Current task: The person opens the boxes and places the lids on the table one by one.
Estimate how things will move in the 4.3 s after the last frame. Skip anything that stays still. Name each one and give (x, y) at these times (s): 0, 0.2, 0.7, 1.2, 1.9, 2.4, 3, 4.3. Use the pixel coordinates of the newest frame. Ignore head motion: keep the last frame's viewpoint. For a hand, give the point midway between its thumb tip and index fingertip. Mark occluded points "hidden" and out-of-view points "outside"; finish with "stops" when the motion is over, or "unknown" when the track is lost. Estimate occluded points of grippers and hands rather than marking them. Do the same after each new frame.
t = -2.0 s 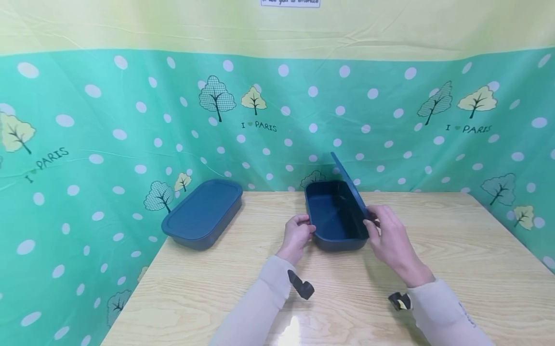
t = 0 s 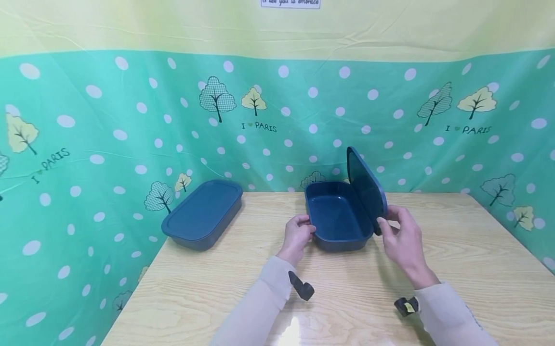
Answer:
dark blue plastic lid: (367, 188) (369, 188) (368, 190) (369, 191) (370, 192) (370, 193) (371, 195) (372, 199)

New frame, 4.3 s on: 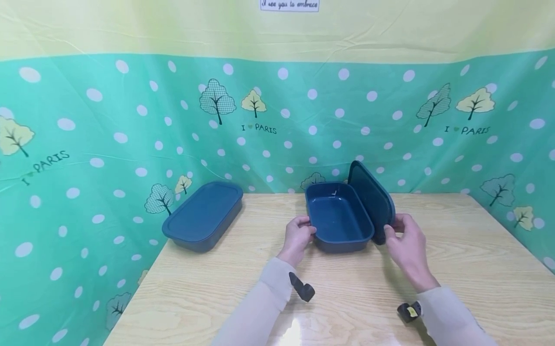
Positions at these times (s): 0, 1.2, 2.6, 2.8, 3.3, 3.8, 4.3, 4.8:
dark blue plastic lid: (372, 200) (377, 202) (383, 203) (385, 204) (386, 205) (387, 206) stops
right hand: (389, 223) (400, 222) (411, 221) (413, 222) (415, 221) (417, 223) (420, 224) (422, 225)

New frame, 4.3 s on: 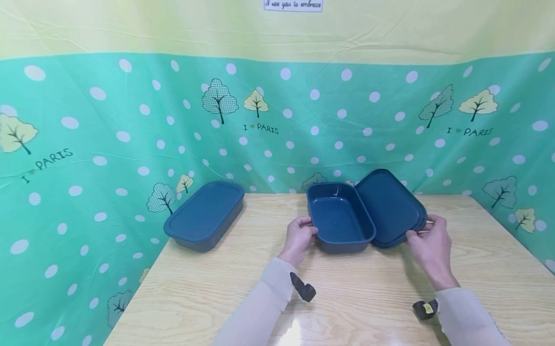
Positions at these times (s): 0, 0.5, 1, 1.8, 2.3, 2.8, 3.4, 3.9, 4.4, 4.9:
dark blue plastic lid: (391, 208) (392, 208) (393, 209) (395, 211) (395, 212) (395, 214) (396, 217) stops
right hand: (422, 225) (424, 226) (426, 226) (427, 229) (429, 231) (430, 232) (430, 237) (428, 240) (428, 242) (427, 245)

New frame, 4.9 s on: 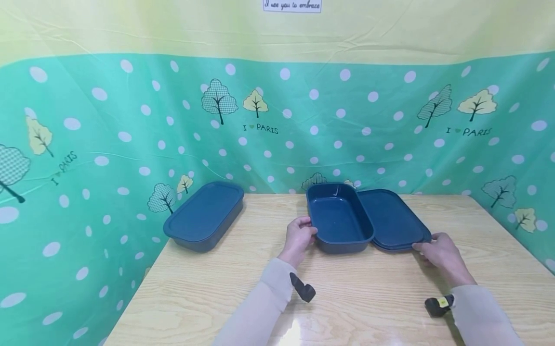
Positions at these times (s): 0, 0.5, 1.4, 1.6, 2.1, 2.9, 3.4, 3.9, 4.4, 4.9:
left hand: (312, 225) (312, 225) (312, 225) (312, 225) (309, 223) (302, 219) (296, 222) (288, 225) (281, 226) (271, 227)
right hand: (426, 244) (426, 245) (426, 246) (427, 245) (427, 242) (411, 232) (394, 228) (374, 224) (357, 219) (338, 218)

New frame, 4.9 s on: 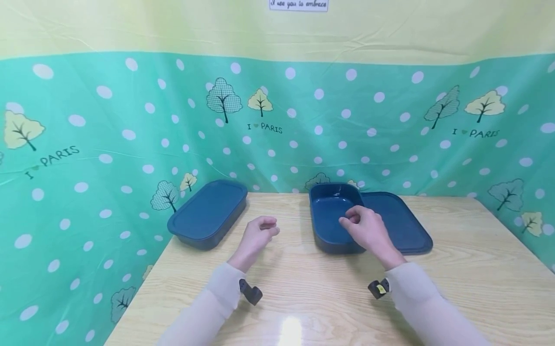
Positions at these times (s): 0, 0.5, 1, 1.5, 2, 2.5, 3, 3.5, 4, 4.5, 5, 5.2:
left hand: (274, 227) (263, 226) (252, 225) (243, 223) (228, 219) (212, 214) (195, 211) (181, 210) (171, 212) (165, 214) (163, 218) (163, 219)
right hand: (342, 218) (322, 217) (310, 217) (298, 217) (285, 217) (273, 218) (262, 220) (251, 223) (238, 227) (220, 233) (212, 235) (211, 235)

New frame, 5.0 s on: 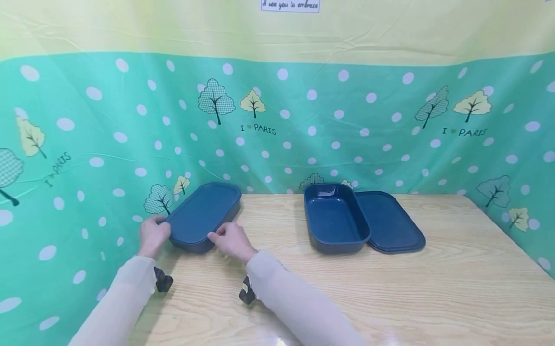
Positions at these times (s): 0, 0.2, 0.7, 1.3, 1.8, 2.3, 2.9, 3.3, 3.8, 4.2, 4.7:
dark blue lidded box: (202, 217) (202, 217) (202, 216) (204, 217) (211, 216) (213, 216) (217, 216) (219, 216) (222, 215) (224, 216) (226, 216)
left hand: (156, 222) (156, 223) (157, 224) (158, 225) (166, 222) (170, 222) (175, 222) (177, 223) (181, 223) (183, 224) (187, 225)
right hand: (207, 238) (205, 238) (207, 236) (210, 236) (217, 235) (222, 234) (226, 233) (230, 232) (235, 232) (237, 231) (241, 231)

